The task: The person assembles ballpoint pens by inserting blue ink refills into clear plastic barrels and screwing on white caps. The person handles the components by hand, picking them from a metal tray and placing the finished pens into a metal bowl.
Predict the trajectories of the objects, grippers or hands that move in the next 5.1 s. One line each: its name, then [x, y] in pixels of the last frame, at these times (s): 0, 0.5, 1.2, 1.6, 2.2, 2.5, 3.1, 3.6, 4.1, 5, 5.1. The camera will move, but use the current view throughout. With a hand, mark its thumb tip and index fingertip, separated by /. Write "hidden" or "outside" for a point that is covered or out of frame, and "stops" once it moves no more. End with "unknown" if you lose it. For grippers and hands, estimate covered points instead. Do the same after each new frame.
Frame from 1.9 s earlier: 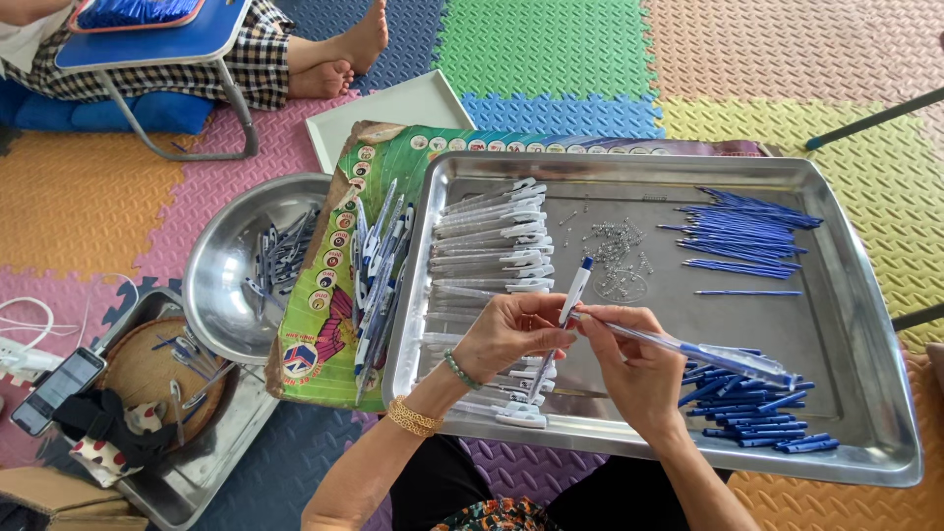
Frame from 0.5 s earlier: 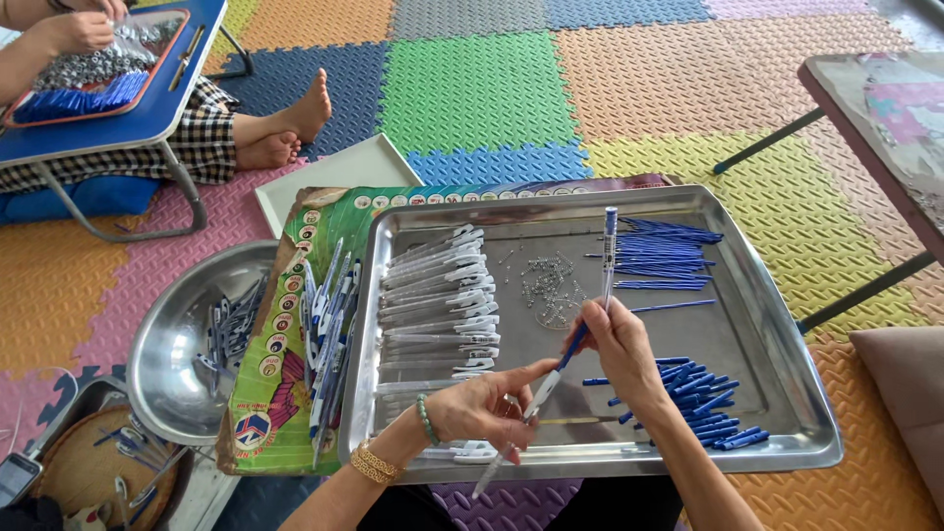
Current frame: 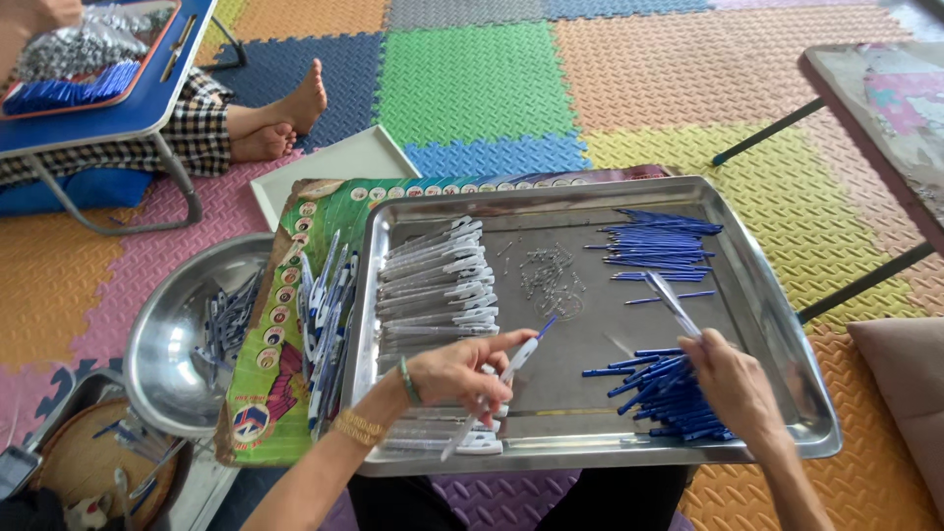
clear pen with blue end: [676, 310] [625, 268] [664, 275] [730, 262] [652, 284] [688, 288] [707, 294] [701, 329] [544, 307] [586, 354] [589, 356]
white and clear pen barrel: [491, 395] [502, 351] [494, 292] [470, 262] [428, 258] hidden hidden hidden hidden hidden hidden
white and clear pen barrel: hidden hidden hidden hidden hidden hidden [313, 314] [274, 311] [452, 381] [481, 374] [482, 375]
thin blue ink refill: [547, 326] [563, 300] [605, 286] [659, 296] [650, 286] hidden hidden hidden hidden hidden hidden
left hand: [509, 398]/[536, 333] [520, 356]/[548, 302] [520, 291]/[520, 293] [490, 263]/[488, 265] [436, 269]/[445, 256] [317, 298]/[300, 282] [313, 326]/[306, 326] [290, 321]/[284, 312] [460, 387]/[450, 376] [494, 384]/[500, 351] [486, 385]/[502, 351]
right hand: [688, 345]/[696, 360] [599, 294]/[577, 290] [642, 277]/[636, 276] [692, 282]/[684, 278] [671, 304]/[660, 282] [682, 306]/[679, 297] [677, 314]/[671, 310] [675, 326]/[643, 346] [521, 337]/[505, 324] [505, 365]/[511, 357] [507, 363]/[509, 353]

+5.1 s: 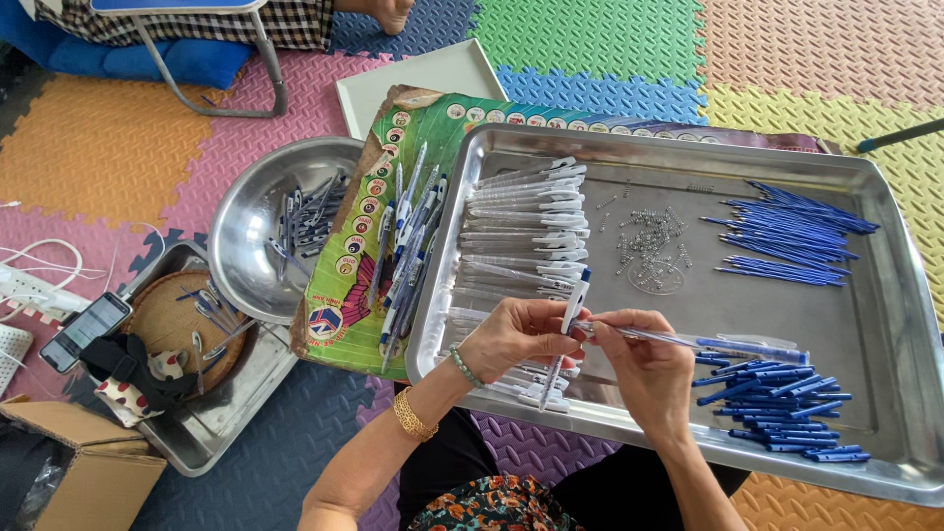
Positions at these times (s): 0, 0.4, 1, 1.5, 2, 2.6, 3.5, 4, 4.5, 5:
clear pen with blue end: [696, 344] [689, 343] [735, 310] [750, 249] [815, 308] [851, 248] [696, 285] [742, 317] [846, 331] [807, 371]
white and clear pen barrel: [566, 336] [567, 336] [568, 356] [567, 410] [574, 391] [578, 286] [522, 170] hidden hidden hidden
white and clear pen barrel: hidden hidden hidden hidden hidden hidden hidden hidden [373, 263] [526, 313]
blue pen plunger tube: [586, 274] [588, 274] [609, 296] [654, 323] hidden hidden hidden hidden hidden hidden
thin blue ink refill: hidden hidden hidden hidden [690, 325] [733, 280] [792, 255] [774, 264] stops
left hand: [571, 348]/[591, 317] [584, 347]/[589, 312] [581, 366]/[596, 324] [584, 419]/[620, 359] [598, 397]/[638, 342] [592, 302]/[611, 285] [508, 168]/[545, 158] [384, 212]/[384, 191] [373, 252]/[374, 254] [529, 312]/[539, 268]
right hand: [598, 331]/[601, 321] [592, 328]/[597, 324] [659, 300]/[629, 312] [689, 272]/[671, 312] [799, 332]/[800, 367] [788, 263]/[767, 264] [725, 299]/[710, 269] [756, 338]/[765, 342] [817, 315]/[784, 328] [688, 351]/[688, 338]

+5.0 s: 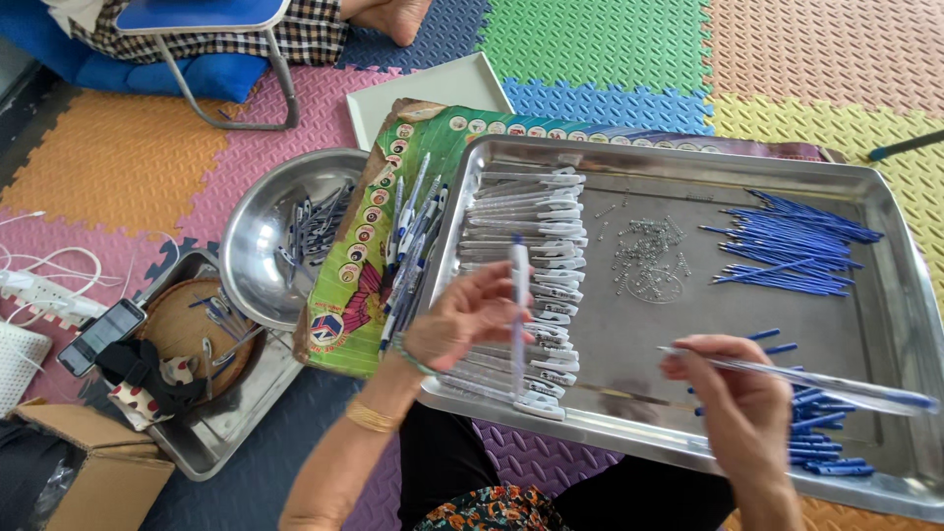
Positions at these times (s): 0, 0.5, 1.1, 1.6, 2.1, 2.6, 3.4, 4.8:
clear pen with blue end: [804, 378] [725, 375] [732, 374] [732, 433] [758, 300] [789, 348] [828, 268] [757, 292]
white and clear pen barrel: [519, 317] [587, 362] [590, 363] [583, 364] [595, 411] [576, 387] [586, 247] [522, 288]
blue pen plunger tube: [518, 240] [613, 293] [616, 294] [618, 297] [667, 335] hidden hidden hidden
left hand: [522, 315]/[533, 272] [587, 366]/[615, 335] [593, 370]/[616, 334] [591, 369]/[604, 332] [608, 418]/[637, 359] [598, 384]/[635, 335] [605, 254]/[622, 241] [544, 307]/[555, 292]
right hand: [684, 357]/[684, 344] [623, 354]/[631, 343] [619, 353]/[628, 342] [643, 361]/[633, 376] [699, 292]/[671, 318] [800, 368]/[813, 340] [757, 271]/[747, 275] [769, 305]/[762, 290]

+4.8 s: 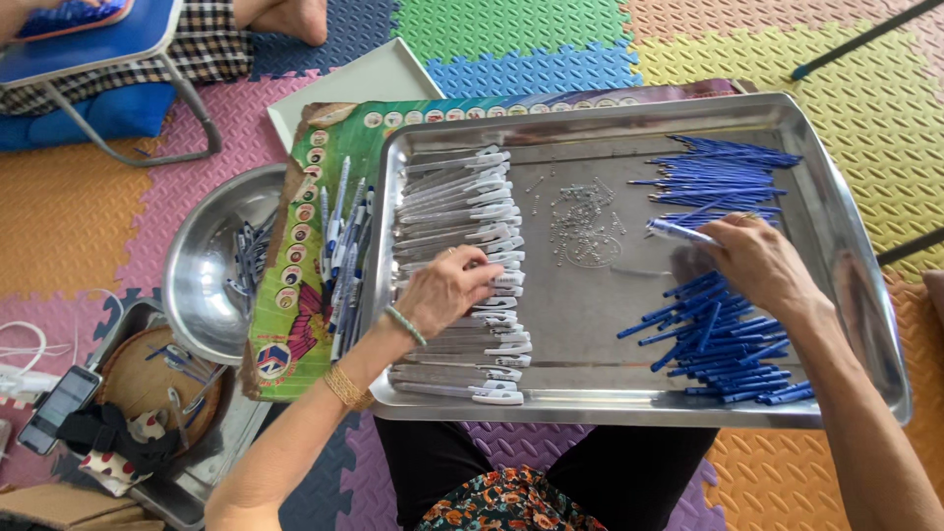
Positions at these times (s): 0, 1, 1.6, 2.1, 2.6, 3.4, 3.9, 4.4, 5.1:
clear pen with blue end: [693, 235] [679, 245] [644, 267] [644, 259] [686, 306] [663, 302] [669, 314] [663, 297] [676, 310]
white and clear pen barrel: hidden [322, 242] [330, 246] [551, 315] [531, 319] [535, 319] [540, 325] [550, 324] [548, 331]
blue pen plunger tube: hidden hidden hidden [613, 260] [546, 249] [545, 248] [549, 248] [565, 254] [568, 263]
left hand: [491, 292]/[498, 275] [321, 222]/[327, 227] [330, 247]/[311, 233] [514, 328]/[531, 300] [532, 316]/[551, 299] [537, 322]/[552, 284] [539, 325]/[559, 284] [554, 332]/[566, 283] [553, 340]/[570, 294]
right hand: [706, 246]/[698, 231] [675, 258]/[667, 232] [598, 282]/[575, 258] [598, 277]/[588, 247] [590, 287]/[582, 312] [559, 293]/[569, 293] [568, 301]/[579, 296] [599, 293]/[605, 298] [598, 306]/[606, 308]

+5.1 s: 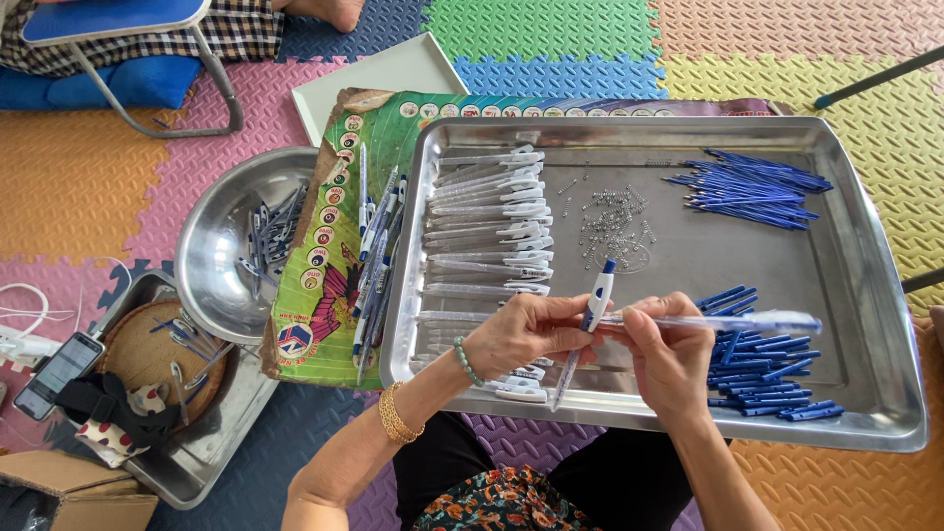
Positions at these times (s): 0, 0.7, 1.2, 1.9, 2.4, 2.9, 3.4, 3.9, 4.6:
clear pen with blue end: [715, 322] [729, 342] [782, 354] [772, 362] [679, 437] [708, 267] [804, 299] [721, 359] [650, 422]
white and clear pen barrel: [584, 333] [592, 341] [622, 342] [610, 338] [600, 335] [588, 336] [575, 338] [586, 336] [584, 334]
blue pen plunger tube: [609, 267] [612, 271] [658, 261] [640, 264] [621, 256] [631, 274] [641, 291] [616, 272] [611, 263]
left hand: [589, 342]/[608, 298] [599, 347]/[610, 300] [618, 352]/[655, 309] [613, 343]/[635, 293] [609, 333]/[623, 289] [594, 344]/[622, 312] [583, 336]/[611, 316] [593, 340]/[615, 311] [595, 333]/[605, 301]
right hand: [635, 312]/[642, 315] [641, 325]/[650, 327] [686, 320]/[691, 330] [645, 330]/[661, 324] [608, 338]/[615, 341] [657, 292]/[640, 304] [722, 287]/[677, 272] [606, 331]/[624, 325] [599, 339]/[593, 337]

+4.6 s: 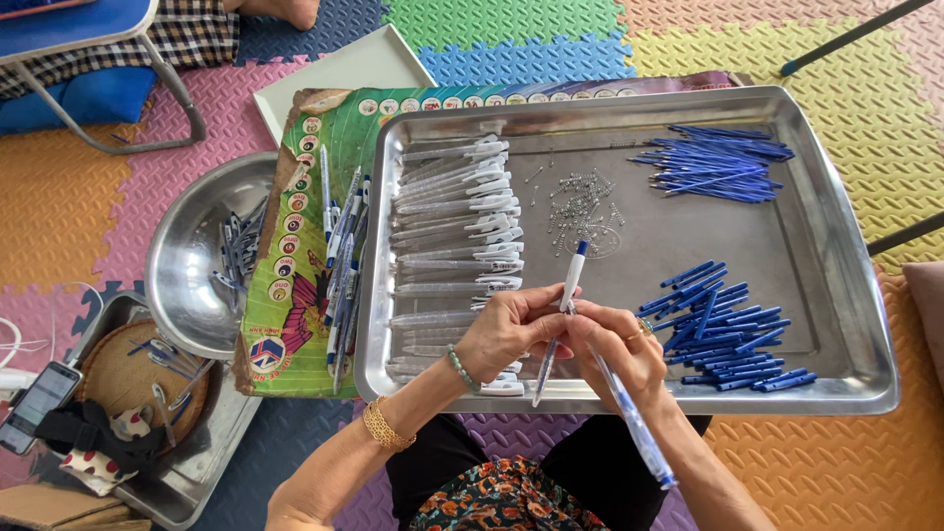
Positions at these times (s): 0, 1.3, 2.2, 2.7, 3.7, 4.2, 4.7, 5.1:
clear pen with blue end: [625, 406] [677, 211] [779, 163] [819, 189] [801, 291] [520, 277] [715, 261] [677, 289]
white and clear pen barrel: [559, 322] [549, 301] [522, 193] [445, 232] hidden hidden hidden hidden
white and clear pen barrel: [326, 192] [326, 192] [326, 192] [326, 192] [316, 196] [486, 281] [532, 310] [540, 317]
blue pen plunger tube: [581, 248] [620, 259] hidden hidden hidden hidden hidden hidden
left hand: [570, 319]/[579, 286] [563, 301]/[583, 273] [542, 197]/[539, 203] [460, 258]/[470, 228] [277, 212]/[273, 209] [453, 242]/[470, 217] [527, 295]/[536, 253] [539, 308]/[545, 263]
right hand: [572, 326]/[565, 325] [636, 250]/[619, 251] [732, 189]/[725, 196] [783, 211]/[778, 199] [823, 237]/[770, 252] [516, 328]/[501, 319] [634, 273]/[610, 300] [572, 298]/[580, 289]

